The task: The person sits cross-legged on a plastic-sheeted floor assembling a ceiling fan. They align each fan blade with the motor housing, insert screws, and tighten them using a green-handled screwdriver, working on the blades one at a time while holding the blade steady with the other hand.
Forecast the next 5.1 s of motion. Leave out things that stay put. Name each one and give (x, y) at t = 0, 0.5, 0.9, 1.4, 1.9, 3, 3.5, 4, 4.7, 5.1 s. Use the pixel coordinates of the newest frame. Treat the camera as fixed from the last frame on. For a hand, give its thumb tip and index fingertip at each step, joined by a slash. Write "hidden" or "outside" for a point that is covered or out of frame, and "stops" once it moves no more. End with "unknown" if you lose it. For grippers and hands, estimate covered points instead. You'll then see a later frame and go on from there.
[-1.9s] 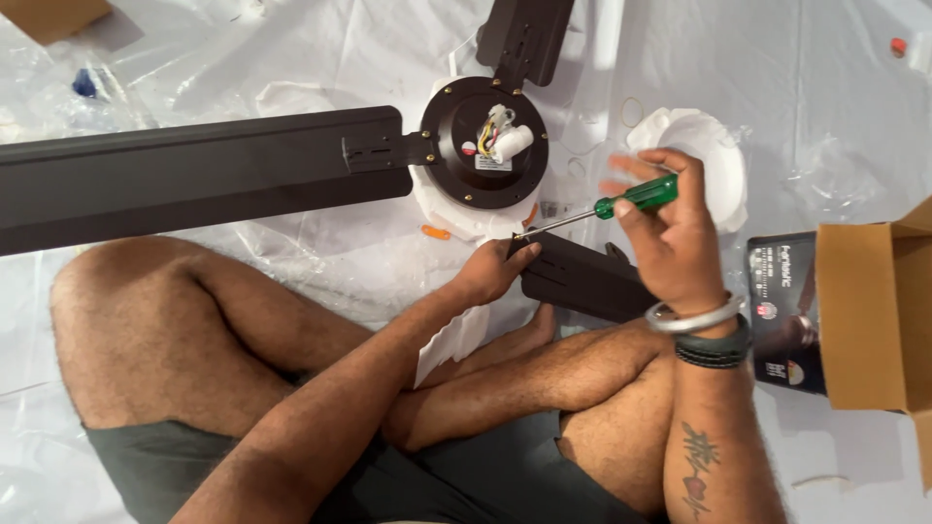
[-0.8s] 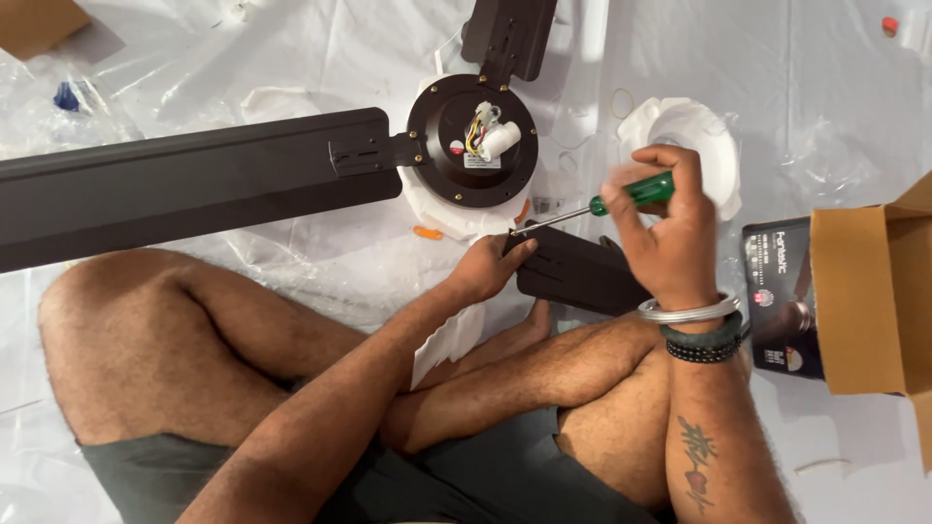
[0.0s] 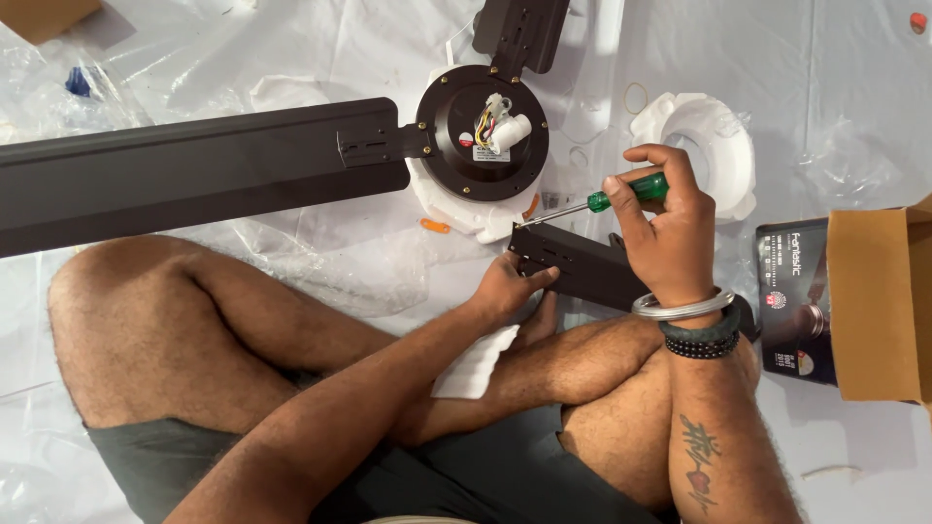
green-handled screwdriver: (604, 199) (634, 182) (612, 163) (601, 162) (599, 160) stops
dark brown fan blade: (594, 272) (610, 261) (609, 255) (607, 254) (607, 257) (603, 259) (605, 261) stops
left hand: (554, 274)/(546, 260) (556, 237)/(557, 240) (553, 209)/(567, 220) (547, 202)/(559, 217) (545, 205)/(552, 213) (543, 205)/(558, 229) (541, 206)/(552, 233) stops
right hand: (608, 179)/(631, 155) (644, 164)/(673, 141) (622, 144)/(650, 129) (605, 144)/(635, 137) (605, 143)/(635, 120) (608, 128)/(641, 101) (602, 136)/(632, 94) (600, 137)/(630, 92) (609, 139)/(643, 107) (608, 141)/(643, 105)

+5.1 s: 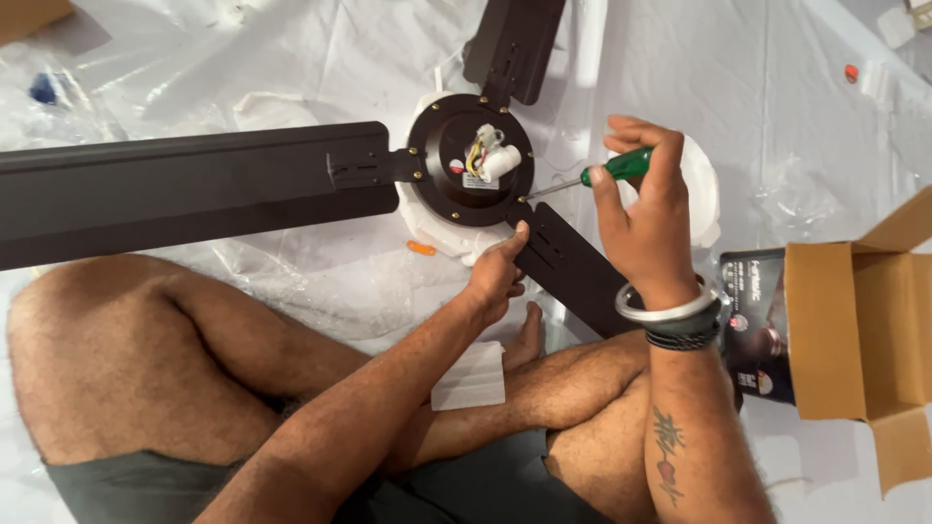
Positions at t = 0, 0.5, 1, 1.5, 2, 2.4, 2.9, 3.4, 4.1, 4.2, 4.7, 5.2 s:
green-handled screwdriver: (591, 176) (595, 177) (603, 167) (608, 172) (607, 182) (599, 182) (620, 178) (899, 317) (738, 408) (741, 414) (736, 432) (745, 441)
dark brown fan blade: (585, 284) (585, 282) (585, 278) (584, 275) (583, 281) (577, 271) (584, 275) (617, 286) (602, 285) (601, 283) (591, 276) (593, 280)
left hand: (526, 221)/(534, 250) (526, 221)/(530, 252) (522, 218)/(514, 257) (526, 225)/(528, 254) (526, 223)/(525, 256) (525, 216)/(524, 242) (537, 227)/(524, 254) (535, 240)/(516, 260) (532, 242)/(512, 261) (533, 242)/(514, 259) (509, 272)/(500, 280) (509, 271)/(510, 274)
right hand: (595, 164)/(628, 132) (600, 154)/(635, 135) (608, 159)/(632, 117) (609, 160)/(640, 132) (611, 167)/(645, 146) (603, 171)/(635, 149) (625, 164)/(661, 141) outside (719, 385)/(734, 395) (719, 390)/(731, 399) (718, 403)/(711, 410) (726, 408)/(720, 412)

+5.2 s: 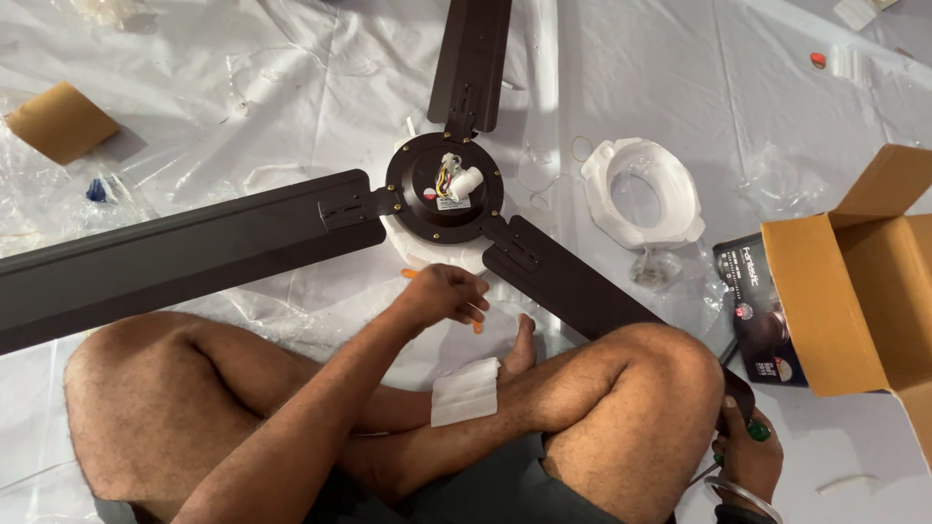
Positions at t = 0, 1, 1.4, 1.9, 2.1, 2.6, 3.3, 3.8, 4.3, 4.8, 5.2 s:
left hand: (480, 290)/(484, 294) (485, 228)/(470, 230) (489, 230)/(472, 230) (487, 240)/(476, 215) (481, 233)/(471, 227) (485, 239)/(471, 222) (484, 240)/(473, 219) (477, 231)/(476, 227) (481, 226)/(471, 225) (483, 227)/(471, 225) (483, 236)/(477, 216)

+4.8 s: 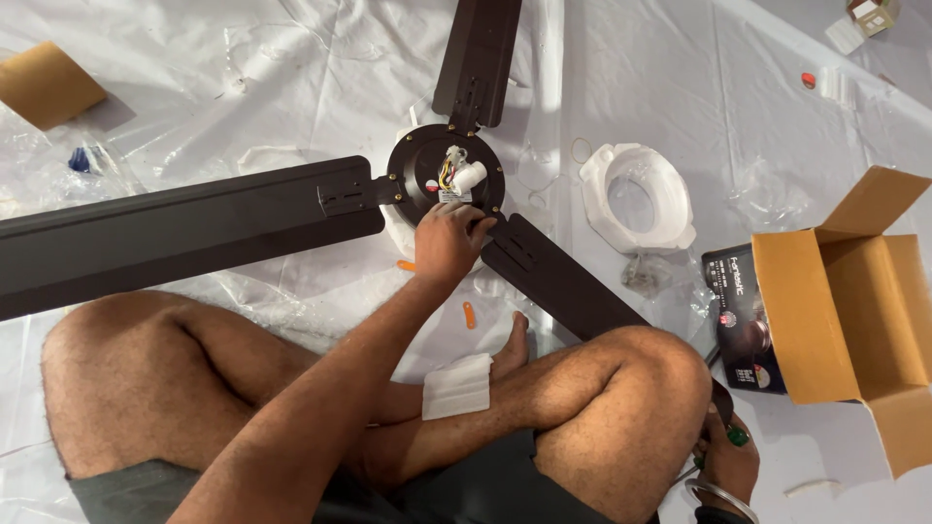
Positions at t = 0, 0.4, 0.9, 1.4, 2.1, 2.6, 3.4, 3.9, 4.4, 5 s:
green-handled screwdriver: (735, 435) (737, 435) (738, 434) (738, 434) (739, 431) (737, 429) (730, 432) (733, 433) (752, 436) (600, 239)
left hand: (492, 221)/(480, 219) (492, 230)/(487, 210) (490, 221)/(484, 219) (490, 221)/(480, 219) (486, 222)/(481, 218) (485, 220)/(481, 216) (492, 227)/(477, 217) (488, 225)/(476, 220) (487, 236)/(478, 214) (487, 242)/(479, 221)
right hand: (709, 405)/(702, 410) (709, 407)/(703, 411) (710, 406)/(704, 410) (712, 405)/(704, 411) (712, 405)/(704, 407) (712, 403)/(702, 408) (710, 407)/(700, 407) (711, 408)/(700, 412) (728, 408)/(739, 420) (628, 198)/(627, 215)

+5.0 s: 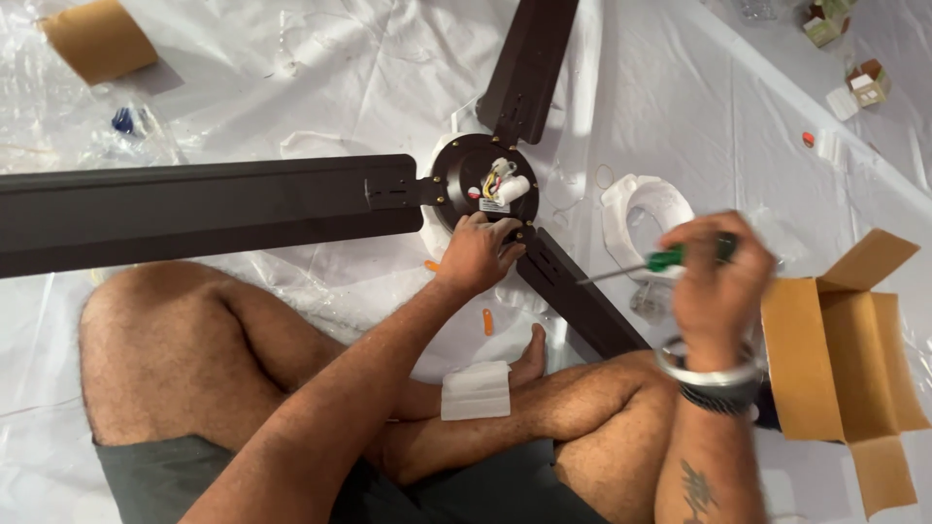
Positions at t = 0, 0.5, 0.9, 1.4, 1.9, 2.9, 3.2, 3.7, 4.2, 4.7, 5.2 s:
green-handled screwdriver: (663, 261) (586, 233) (581, 227) (576, 219) (562, 209) (560, 223) (550, 218) stops
dark brown fan blade: (585, 306) (572, 297) (568, 295) (567, 291) (574, 306) (577, 310) (576, 310) (575, 307) (577, 304) (580, 304) (586, 305)
left hand: (523, 247)/(517, 226) (525, 243)/(518, 229) (524, 242)/(519, 234) (526, 238)/(520, 234) (523, 247)/(519, 234) (535, 270)/(539, 288) (535, 268)/(542, 287) (536, 268)/(540, 286) (536, 268)/(543, 284) stops
right hand: (703, 227)/(686, 241) (608, 209)/(614, 221) (605, 203)/(611, 213) (580, 193)/(612, 187) (566, 195)/(585, 171) (568, 215)/(587, 202) (558, 205)/(576, 187) (561, 204)/(580, 187) (553, 196)/(575, 186) stops

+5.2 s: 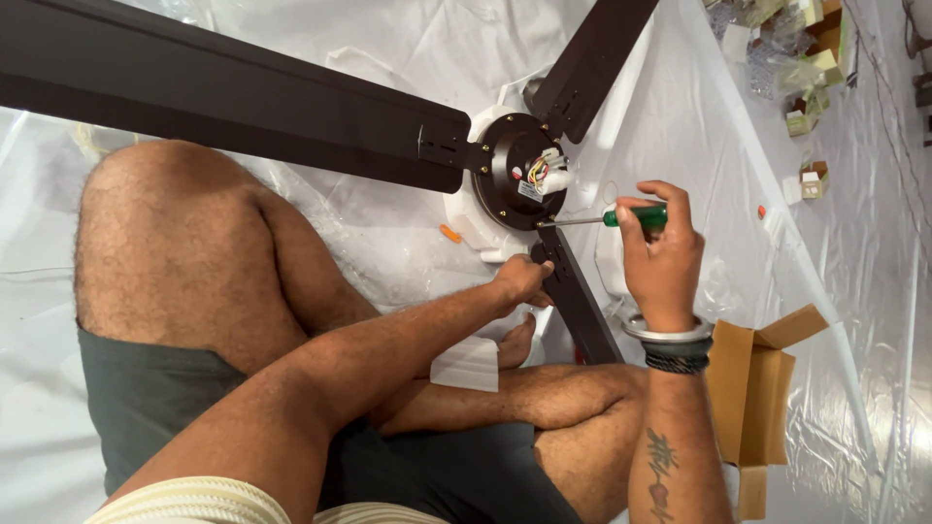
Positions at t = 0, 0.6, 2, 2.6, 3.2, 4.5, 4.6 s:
green-handled screwdriver: (610, 218) (624, 227) (633, 208) (636, 209) (639, 208) (636, 200) (632, 200)
dark brown fan blade: (580, 310) (576, 310) (589, 291) (586, 288) (591, 298) stops
left hand: (548, 263)/(547, 278) (549, 263)/(550, 280) (556, 248)/(560, 269) stops
right hand: (622, 205)/(645, 193) (637, 219)/(658, 205) (646, 191)/(672, 186) (646, 194)/(673, 192) (650, 200)/(672, 186) (643, 187)/(667, 180) (641, 192)/(662, 171)

